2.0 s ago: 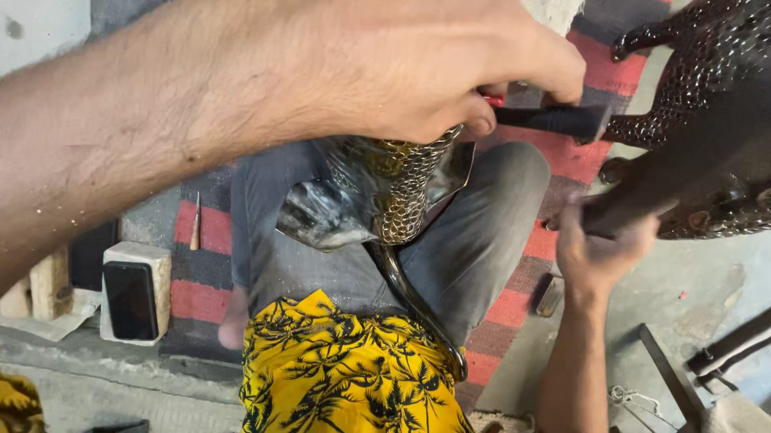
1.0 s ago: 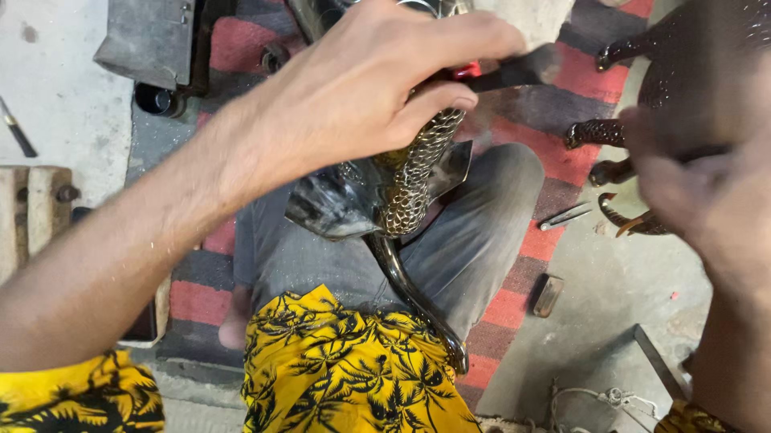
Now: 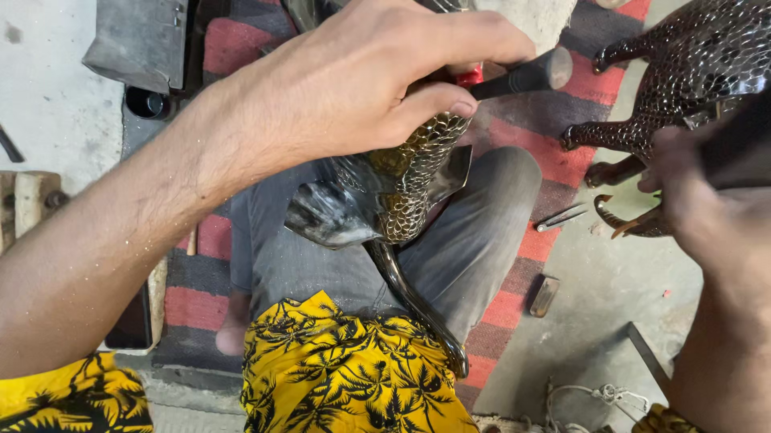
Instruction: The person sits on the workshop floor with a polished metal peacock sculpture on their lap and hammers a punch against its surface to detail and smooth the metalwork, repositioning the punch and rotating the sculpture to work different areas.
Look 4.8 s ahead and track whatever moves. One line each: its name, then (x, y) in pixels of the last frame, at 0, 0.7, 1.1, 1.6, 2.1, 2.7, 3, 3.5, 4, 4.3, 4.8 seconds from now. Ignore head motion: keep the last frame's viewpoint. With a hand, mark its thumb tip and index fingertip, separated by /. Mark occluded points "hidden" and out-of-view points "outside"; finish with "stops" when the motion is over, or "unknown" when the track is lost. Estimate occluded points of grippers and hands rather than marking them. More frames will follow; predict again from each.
dark polished metal elephant sculpture with long raised trunk: (401, 162) (401, 162) (401, 162) (401, 162) (401, 162) (349, 61) (296, 37) (339, 107) (410, 154) (422, 151) (423, 151)
metal punch with red band: (516, 79) (448, 64) (410, 97) (251, 159) (261, 173) (223, 155) (193, 136) (251, 186) (350, 212) (378, 235) (374, 250)
flat wooden mallet bar: (737, 144) (604, 16) (472, 34) (540, 220) hidden hidden hidden hidden hidden hidden hidden
left hand: (466, 111)/(522, 48) (441, 105)/(430, 54) (413, 108)/(403, 84) (284, 159)/(246, 141) (285, 154)/(237, 137) (246, 135)/(195, 109) (215, 116)/(169, 91) (277, 193)/(246, 162) (372, 239)/(354, 205) (398, 253)/(382, 223) (396, 247)/(380, 233)
right hand: (657, 142)/(661, 158) (630, 98)/(648, 62) (630, 102)/(667, 68) (525, 237)/(520, 246) (528, 147)/(527, 139) (472, 74)/(459, 120) (436, 38)/(448, 88) (461, 116)/(478, 146) (498, 173)/(501, 201) (508, 165)/(499, 192) (504, 196)/(495, 182)

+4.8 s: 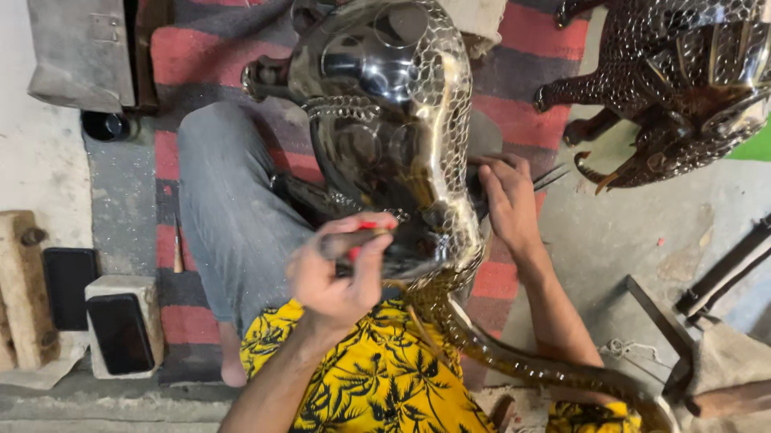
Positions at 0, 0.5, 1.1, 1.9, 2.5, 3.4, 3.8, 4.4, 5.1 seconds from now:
dark polished metal elephant sculpture with long raised trunk: (392, 132) (420, 200) stops
metal punch with red band: (355, 239) (407, 132) (509, 141) (513, 153) (506, 156) (488, 161) (510, 162) (486, 125) (498, 173)
flat wooden mallet bar: hidden hidden (611, 147) (645, 174) (623, 132) (596, 123) (661, 133) (746, 203) outside
left hand: (378, 233)/(358, 222) (415, 166)/(411, 116) (468, 163)/(513, 121) (466, 152)/(523, 134) (461, 156)/(514, 135) (456, 163)/(496, 141) (455, 169)/(501, 146) (451, 167)/(468, 109) (475, 187)/(523, 145)
right hand: (484, 167)/(473, 154) (496, 201)/(503, 169) (536, 221)/(548, 215) (597, 168)/(607, 167) (594, 173)/(599, 173) (631, 169)/(634, 169) (631, 173)/(641, 168) (705, 205)/(721, 175) (744, 174)/(745, 177)

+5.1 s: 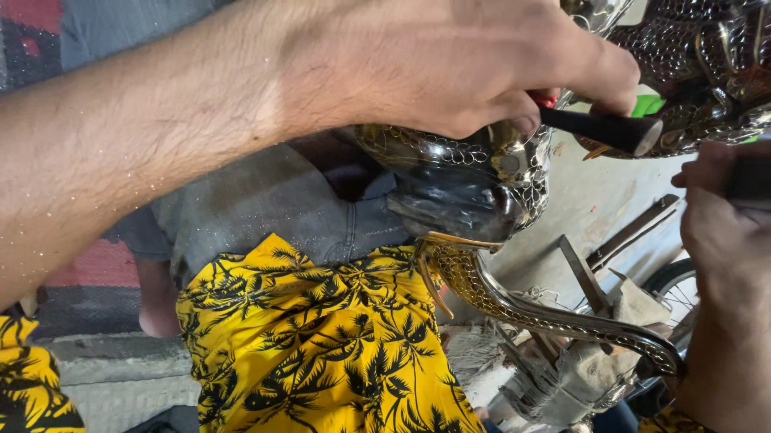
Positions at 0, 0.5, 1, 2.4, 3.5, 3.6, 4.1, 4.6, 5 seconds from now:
metal punch with red band: (596, 127) (542, 86) (489, 70) (592, 134) (524, 73) (537, 53) (475, 60) (464, 67) (442, 72)
flat wooden mallet bar: (749, 178) (697, 118) (607, 16) outside (632, 33) outside outside outside outside
left hand: (552, 139)/(650, 98) (510, 108)/(540, 58) (493, 89)/(487, 53) (533, 132)/(631, 114) (514, 97)/(546, 40) (510, 90)/(528, 29) (477, 86)/(481, 52) (475, 87)/(470, 55) (470, 83)/(457, 62)
right hand: (712, 163)/(708, 165) (715, 91)/(734, 81) (622, 23)/outside (682, 130)/(729, 125) (712, 91)/(732, 62) (728, 78)/(745, 36) (747, 42)/outside (750, 44)/outside (716, 52)/outside

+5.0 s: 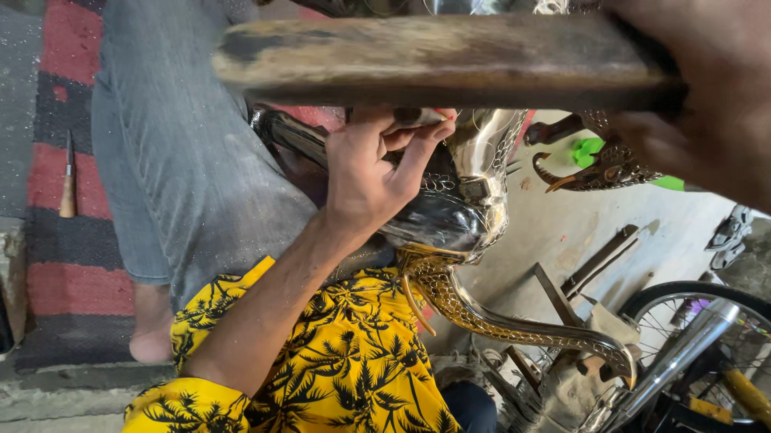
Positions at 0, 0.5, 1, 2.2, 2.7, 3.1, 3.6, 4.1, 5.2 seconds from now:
metal punch with red band: (416, 117) (417, 124) (445, 96) (519, 160) (525, 134) (516, 158) (510, 161) (470, 138) hidden
flat wooden mallet bar: (452, 63) (400, 78) (446, 33) (587, 138) (642, 119) (666, 121) (671, 182) (561, 127) (445, 103)
left hand: (440, 126)/(428, 109) (437, 131)/(425, 115) (450, 128)/(454, 105) (490, 157)/(558, 135) (491, 150)/(555, 115) (479, 164)/(533, 133) (467, 158)/(517, 141) (460, 153)/(488, 122) (431, 141)/(431, 125)
right hand: (624, 104)/(593, 38) (611, 108)/(577, 48) (610, 97)/(583, 43) (580, 172)/(597, 170) (575, 179)/(594, 190) (590, 174)/(614, 168) (590, 176)/(597, 188) (612, 156)/(642, 141) (576, 114)/(575, 71)

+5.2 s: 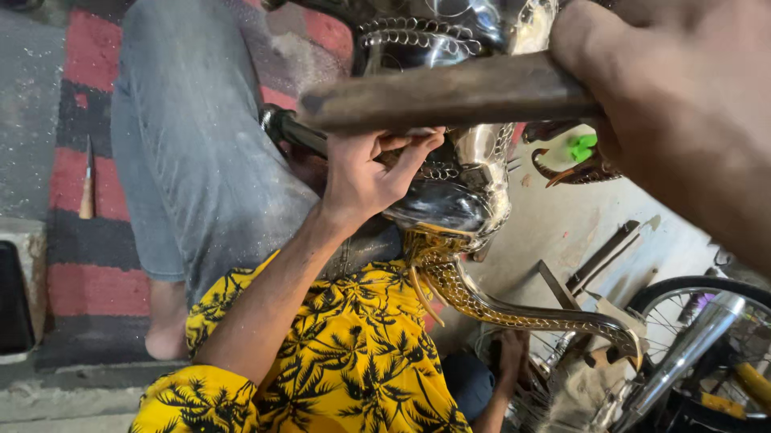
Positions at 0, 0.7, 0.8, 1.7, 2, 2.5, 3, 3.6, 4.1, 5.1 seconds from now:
metal punch with red band: hidden (420, 118) (430, 122) (498, 144) (513, 166) (507, 183) (519, 171) (514, 179) (512, 152) (427, 121)
flat wooden mallet bar: (446, 96) (447, 48) (415, 101) (532, 104) (682, 174) (665, 188) (647, 202) (630, 240) (583, 139) (413, 62)
left hand: (434, 137)/(433, 121) (439, 135)/(437, 113) (438, 136)/(436, 116) (477, 155)/(518, 123) (475, 163)/(529, 152) (469, 154)/(525, 169) (473, 154)/(536, 156) (470, 162)/(533, 173) (479, 149)/(533, 136) (430, 136)/(433, 113)
right hand: (571, 101)/(567, 60) (587, 124)/(568, 63) (603, 128)/(592, 95) (606, 174)/(640, 168) (569, 209)/(589, 220) (549, 215)/(561, 233) (534, 215)/(551, 220) (539, 214)/(560, 222) (577, 189)/(595, 202) (571, 109)/(572, 65)

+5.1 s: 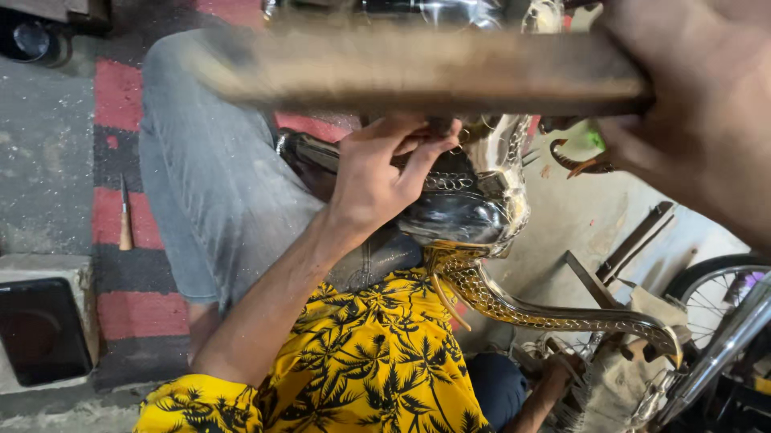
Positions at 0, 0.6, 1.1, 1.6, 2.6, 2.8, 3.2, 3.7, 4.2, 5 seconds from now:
metal punch with red band: (440, 126) (494, 118) (512, 168) (510, 184) (480, 115) (465, 121) (451, 125) (509, 141) (521, 184) (527, 183)
flat wooden mallet bar: (422, 72) (641, 99) (674, 165) (663, 244) (678, 172) (678, 120) (462, 70) (541, 108) (647, 232) (611, 237)
left hand: (444, 142)/(445, 118) (474, 145)/(496, 100) (481, 178)/(531, 155) (474, 167)/(519, 167) (469, 143)/(475, 97) (464, 144)/(465, 102) (459, 145)/(459, 116) (485, 154)/(515, 122) (481, 175)/(531, 170) (481, 173)/(535, 179)
right hand: (590, 105)/(588, 61) (580, 166)/(603, 143) (580, 205)/(605, 199) (568, 207)/(586, 218) (615, 203)/(630, 191) (604, 176)/(614, 164) (583, 137)/(599, 111) (604, 179)/(646, 155) (538, 254)/(571, 247) (526, 286)/(525, 271)

